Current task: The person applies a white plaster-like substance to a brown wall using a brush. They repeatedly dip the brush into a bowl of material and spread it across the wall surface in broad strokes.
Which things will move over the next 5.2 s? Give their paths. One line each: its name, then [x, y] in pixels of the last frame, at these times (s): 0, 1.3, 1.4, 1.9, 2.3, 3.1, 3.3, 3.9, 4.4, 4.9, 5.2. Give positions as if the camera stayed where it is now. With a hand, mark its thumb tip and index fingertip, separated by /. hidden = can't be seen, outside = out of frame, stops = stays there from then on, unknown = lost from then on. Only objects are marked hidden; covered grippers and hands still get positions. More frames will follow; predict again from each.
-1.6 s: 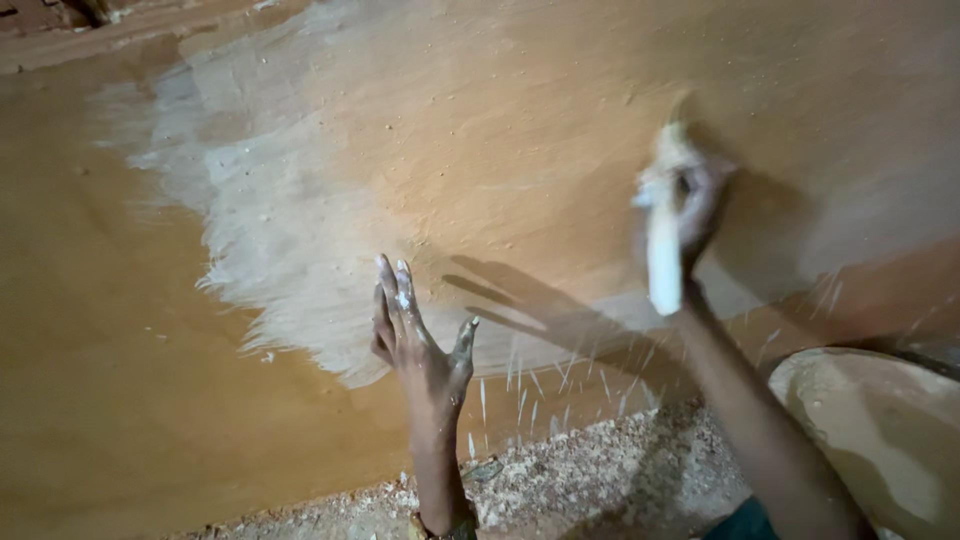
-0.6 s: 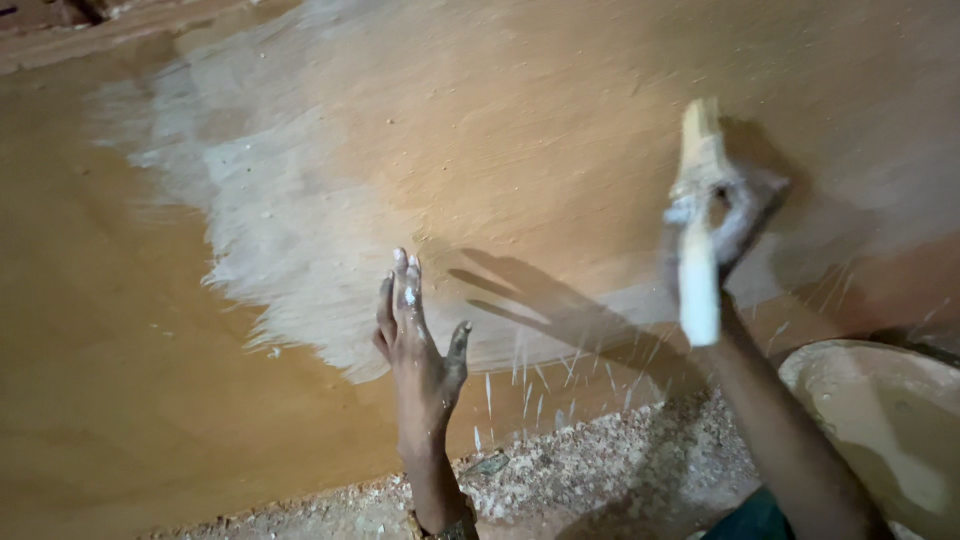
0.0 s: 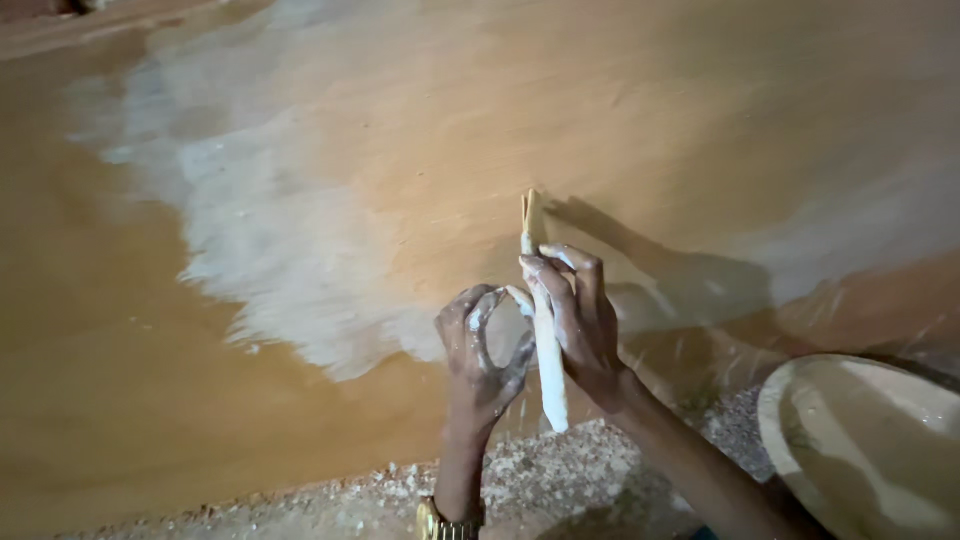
white-handled paintbrush: [542, 307] [410, 329] [399, 348] [553, 313] [456, 335] [532, 325] [470, 342] [466, 335] [506, 314] [441, 336] [588, 298]
left hand: [532, 336]/[495, 294] [402, 316]/[402, 290] [386, 335]/[381, 309] [564, 292]/[558, 279] [459, 307]/[451, 297] [537, 297]/[521, 282] [470, 315]/[453, 296] [454, 311]/[446, 290] [518, 284]/[496, 257] [443, 296]/[413, 287] [599, 283]/[585, 245]
right hand: [531, 298]/[536, 262] [585, 330]/[589, 294] [591, 330]/[598, 293] [574, 329]/[583, 288] [567, 333]/[574, 287] [582, 322]/[588, 292] [588, 320]/[592, 291] [592, 275]/[620, 219] [597, 294]/[632, 247] [591, 307]/[620, 258] [585, 299]/[618, 256]

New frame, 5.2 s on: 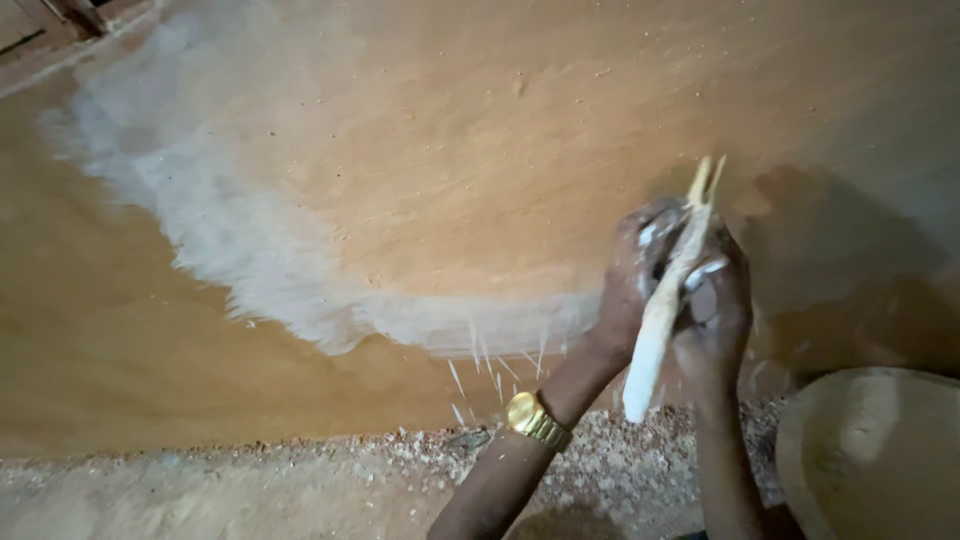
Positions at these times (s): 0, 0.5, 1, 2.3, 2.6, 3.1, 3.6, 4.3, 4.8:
white-handled paintbrush: [670, 285] [449, 300] [607, 277] [429, 325] [632, 315] [438, 324] [656, 287] [494, 317] [646, 302]
left hand: [687, 268]/[671, 223] [480, 275]/[447, 264] [625, 256]/[592, 218] [511, 317]/[459, 299] [645, 300]/[609, 251] [515, 277]/[472, 254] [663, 270]/[645, 222] [500, 278]/[474, 274] [645, 272]/[617, 238]
right hand: [671, 285]/[717, 236] [691, 289]/[721, 237] [675, 295]/[704, 246] [669, 290]/[690, 242] [664, 291]/[690, 247] [709, 286]/[727, 241] [679, 276]/[698, 238] [668, 282]/[690, 230] [649, 283]/[687, 242]

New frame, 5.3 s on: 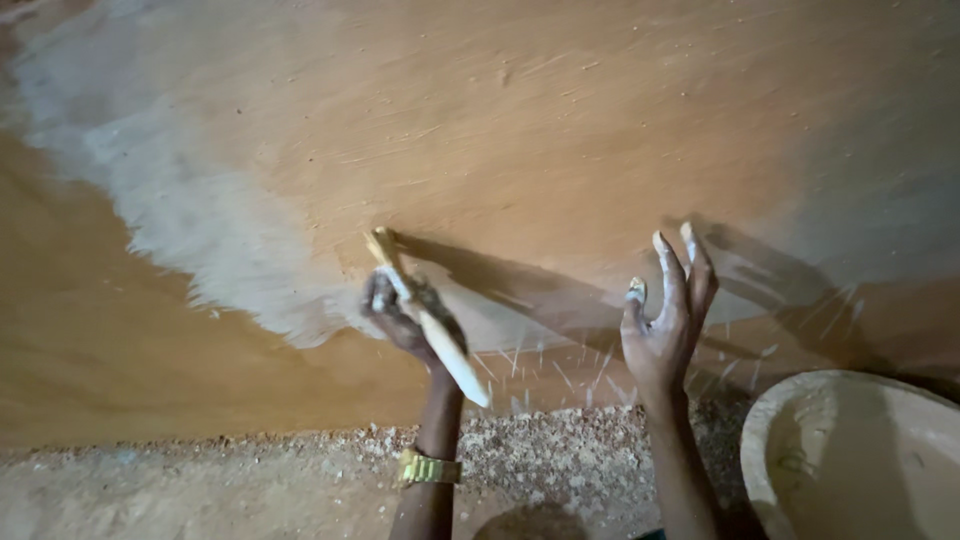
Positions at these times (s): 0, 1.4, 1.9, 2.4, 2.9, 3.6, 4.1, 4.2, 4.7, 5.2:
white-handled paintbrush: [426, 318] [678, 248] [588, 282] [625, 245] [673, 204] [570, 177] [879, 143] [816, 149] [412, 156] [723, 129]
left hand: [431, 279]/[398, 274] [705, 222]/[673, 177] [597, 235]/[567, 218] [647, 207]/[623, 169] [664, 166]/[650, 134] [574, 126]/[539, 114] [910, 85]/[905, 32] [825, 83]/[823, 42] [409, 103]/[366, 108] [732, 62]/[728, 19]
right hand: [637, 288]/[658, 237] [693, 261]/[754, 218] [717, 260]/[775, 208] [733, 251]/[799, 197] [793, 216]/[861, 152] [931, 190]/outside [918, 175]/outside [902, 177]/outside [815, 145]/[903, 47] [773, 139]/[857, 46]

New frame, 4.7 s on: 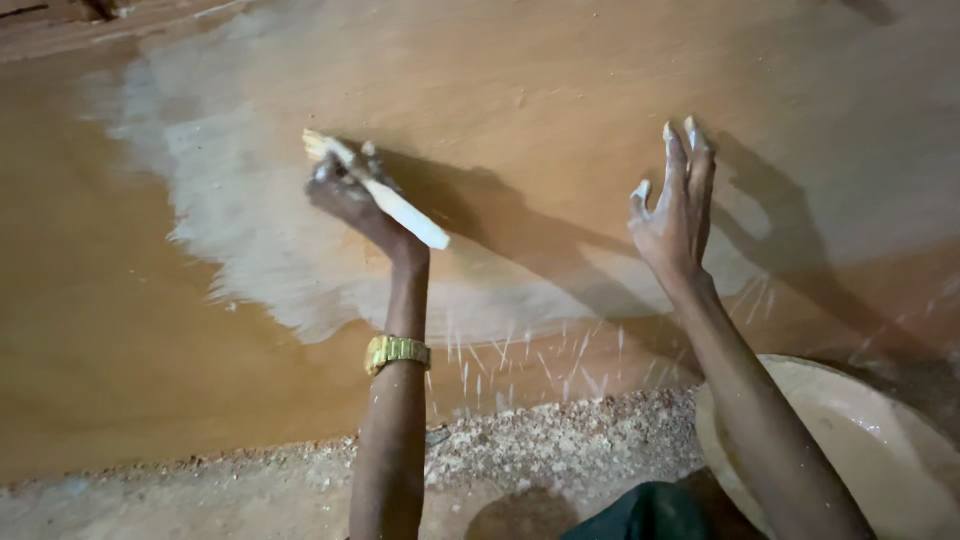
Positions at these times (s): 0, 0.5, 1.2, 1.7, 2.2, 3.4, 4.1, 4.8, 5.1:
white-handled paintbrush: [377, 189] [584, 174] [461, 171] [518, 161] [419, 209] [477, 175] [439, 168] [453, 182] [337, 207]
left hand: [377, 153]/[346, 154] [581, 133]/[576, 110] [439, 134]/[416, 124] [529, 112]/[529, 95] [411, 172]/[377, 167] [467, 139]/[451, 115] [431, 132]/[402, 114] [462, 148]/[437, 122] [337, 170]/[304, 167]
right hand: [646, 189]/[671, 128] [619, 184]/[647, 126] [616, 183]/[633, 138] [607, 184]/[623, 139] [591, 171]/[620, 113] [598, 172]/[622, 111] [604, 174]/[636, 108] [614, 176]/[647, 114] [608, 181]/[640, 117]

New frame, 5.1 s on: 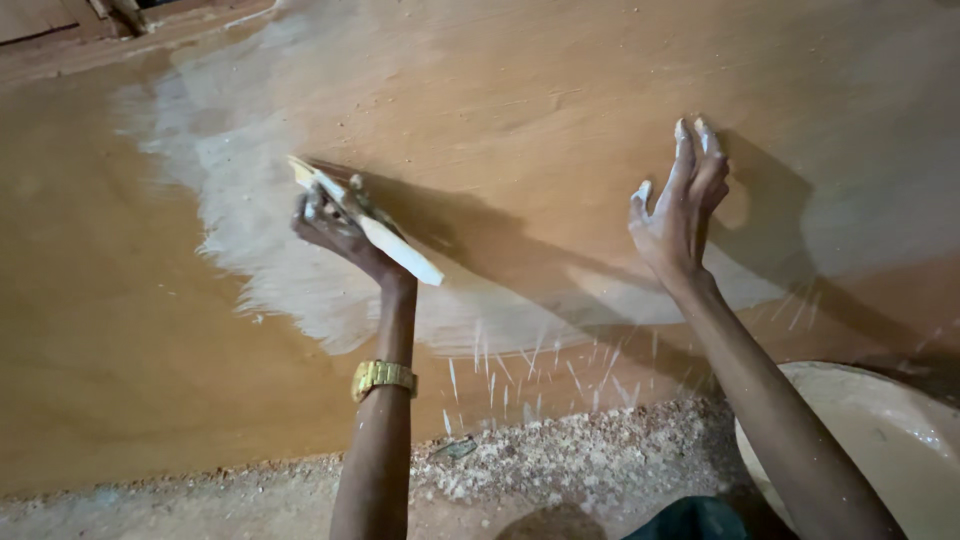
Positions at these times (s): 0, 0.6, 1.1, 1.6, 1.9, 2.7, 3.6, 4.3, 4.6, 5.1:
white-handled paintbrush: [365, 222] [642, 267] [596, 317] [596, 333] [629, 355] [809, 389] [849, 514] outside [812, 524] [836, 524]
round bowl of plaster: [858, 457] [858, 457] [858, 457] [858, 457] [858, 457] [858, 457] [925, 477] outside [941, 496] outside
left hand: [363, 184]/[331, 182] [650, 253]/[651, 215] [583, 322]/[575, 255] [516, 360]/[475, 305] [533, 364]/[495, 315] [532, 353]/[511, 307] [413, 498]/[408, 468] [619, 458]/[650, 446] [645, 432]/[670, 412] [604, 419]/[619, 409]
right hand: [647, 189]/[686, 122] [658, 253]/[687, 195] [599, 313]/[601, 282] [566, 329]/[577, 311] [604, 340]/[617, 322] [778, 370]/[798, 343] [839, 515]/[837, 478] outside/[838, 522] [828, 510]/[817, 465] [851, 504]/[842, 462]

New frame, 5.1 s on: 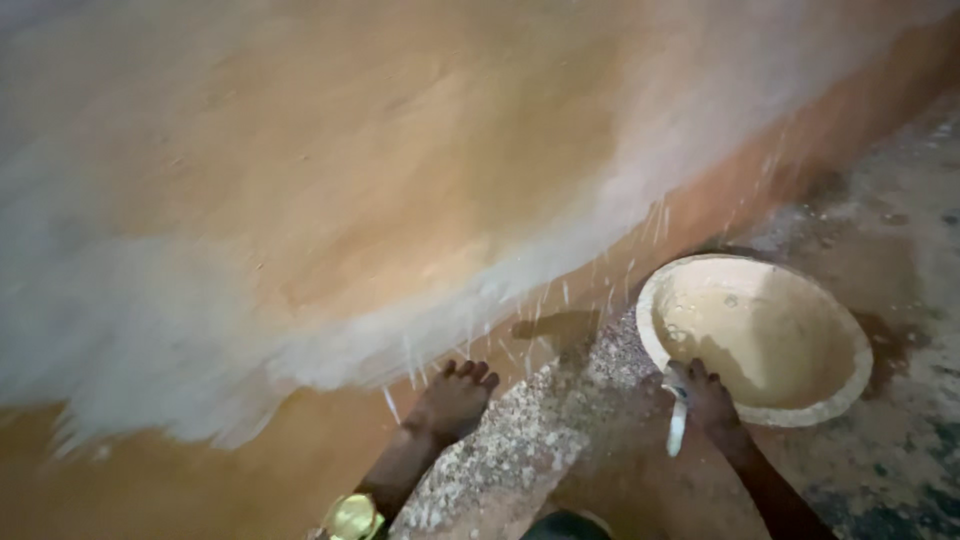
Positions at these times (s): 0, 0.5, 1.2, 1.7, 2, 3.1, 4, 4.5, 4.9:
white-handled paintbrush: [679, 402] [749, 404] [712, 498] [697, 505] [679, 514] [665, 504] [745, 420] [757, 429] [765, 420]
round bowl of plaster: [754, 341] [783, 320] [737, 364] [748, 373] [736, 393] [746, 419] [711, 421] stops
left hand: [474, 405]/[485, 386] [534, 401]/[542, 388] [636, 393]/[635, 380] [634, 425]/[630, 407] [629, 431]/[624, 411] [590, 462]/[579, 434] [619, 453]/[593, 421] [664, 448]/[652, 400] [672, 442]/[660, 400]
right hand: [685, 380]/[672, 349] [726, 361]/[712, 352] [708, 462]/[691, 431] [697, 477]/[677, 437] [671, 478]/[663, 439] [672, 486]/[657, 445] [716, 428]/[730, 418] [727, 431]/[740, 414] [735, 422]/[746, 401]

